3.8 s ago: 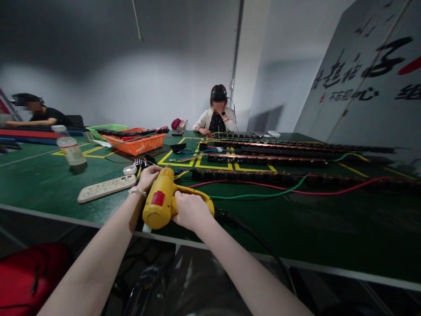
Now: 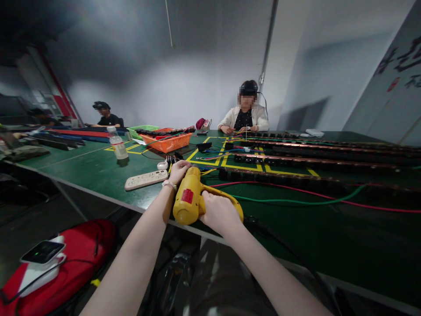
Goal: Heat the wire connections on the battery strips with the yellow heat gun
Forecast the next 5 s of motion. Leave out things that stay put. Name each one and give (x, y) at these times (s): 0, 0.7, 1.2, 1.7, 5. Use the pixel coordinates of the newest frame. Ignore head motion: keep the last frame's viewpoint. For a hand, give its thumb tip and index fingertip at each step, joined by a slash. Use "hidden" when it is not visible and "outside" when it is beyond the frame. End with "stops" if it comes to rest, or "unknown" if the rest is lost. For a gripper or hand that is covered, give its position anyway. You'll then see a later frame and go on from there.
yellow heat gun: (192, 197) (214, 200) (193, 197) (191, 197) hidden
black battery strip with colored wires: (319, 184) (320, 185) (321, 185) (322, 185) (347, 183)
black battery strip with colored wires: (307, 162) (307, 162) (307, 162) (307, 162) (359, 139)
left hand: (192, 165)/(190, 166) (192, 164)/(191, 164) (191, 162)/(190, 163) (189, 161)/(189, 161) (287, 144)/(281, 138)
right hand: (203, 212)/(204, 202) (225, 215)/(227, 207) (204, 212)/(206, 202) (203, 213)/(204, 202) unknown

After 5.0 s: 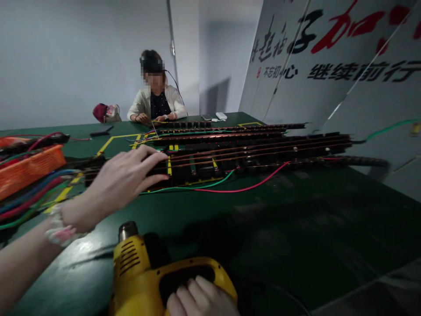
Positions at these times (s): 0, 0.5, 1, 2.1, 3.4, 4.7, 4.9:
yellow heat gun: hidden outside (153, 302) (204, 269) (186, 267) (187, 267) (193, 259)
black battery strip with colored wires: (230, 160) (281, 212) (287, 193) (272, 214) (257, 227) (263, 225) (264, 227)
left hand: (166, 177)/(166, 159) (230, 219)/(225, 207) (240, 202)/(233, 196) (116, 236)/(121, 232) (119, 219)/(116, 224) (113, 219)/(115, 223) (114, 219)/(115, 223)

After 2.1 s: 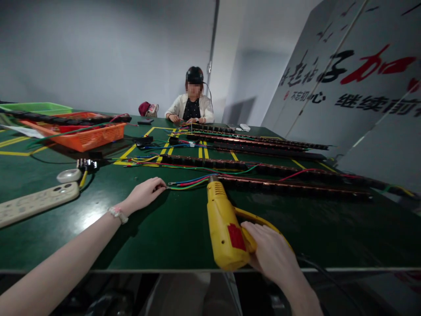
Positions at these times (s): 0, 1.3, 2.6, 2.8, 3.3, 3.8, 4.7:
yellow heat gun: (228, 226) (215, 220) (217, 219) (221, 215) (221, 211) (224, 214) (170, 231)
black battery strip with colored wires: (293, 189) (282, 189) (286, 189) (287, 190) (283, 190) (280, 190) (285, 190)
left hand: (166, 188)/(166, 188) (168, 177)/(163, 182) (164, 177)/(162, 182) (165, 177)/(163, 182) (165, 177)/(163, 182) (160, 174)/(157, 181) (162, 174)/(162, 182)
right hand: (252, 249)/(240, 227) (231, 243)/(225, 220) (233, 234)/(226, 220) (237, 231)/(232, 218) (238, 228)/(234, 215) (239, 228)/(237, 217) (191, 243)/(187, 233)

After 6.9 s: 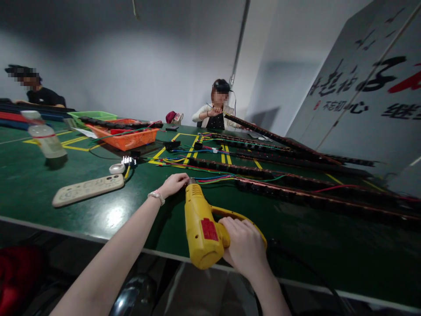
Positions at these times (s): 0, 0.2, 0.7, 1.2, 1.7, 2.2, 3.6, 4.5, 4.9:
yellow heat gun: (204, 226) (215, 227) (247, 223) (242, 224) (199, 230) (205, 230) (219, 223) (194, 226) (224, 225)
right hand: (225, 239)/(218, 227) (234, 238)/(229, 228) (265, 239)/(261, 226) (273, 245)/(268, 232) (233, 235)/(228, 236) (236, 226)/(236, 237) (248, 234)/(248, 242) (226, 227)/(225, 236) (255, 229)/(253, 235)

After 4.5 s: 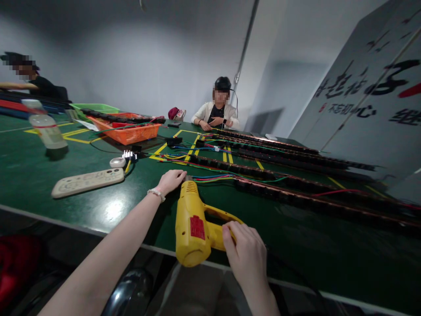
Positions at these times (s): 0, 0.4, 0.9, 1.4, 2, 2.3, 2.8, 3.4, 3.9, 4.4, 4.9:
yellow heat gun: (194, 224) (223, 224) (241, 221) (220, 223) (187, 225) (196, 226) (238, 223) (216, 221) (187, 227) (208, 228) (241, 221)
right hand: (226, 226)/(225, 235) (255, 230)/(253, 235) (271, 233)/(270, 234) (251, 236)/(250, 242) (219, 230)/(218, 238) (230, 230)/(228, 237) (275, 235)/(268, 234) (248, 235)/(245, 240) (222, 233)/(218, 241) (243, 231)/(239, 238) (274, 233)/(270, 233)

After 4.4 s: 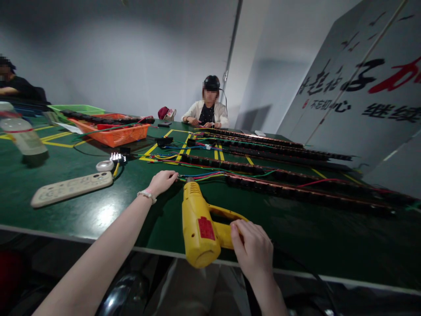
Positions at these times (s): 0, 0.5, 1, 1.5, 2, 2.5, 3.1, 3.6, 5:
yellow heat gun: (201, 225) (232, 215) (230, 214) (209, 218) (179, 224) (192, 225) (227, 221) (244, 219) (192, 227)
right hand: (234, 225)/(231, 232) (263, 224)/(260, 224) (249, 224)/(245, 217) (228, 223)/(222, 220) (201, 226)/(194, 223) (216, 225)/(208, 225) (251, 222)/(244, 222) (268, 219)/(265, 224) (218, 224)/(217, 231)

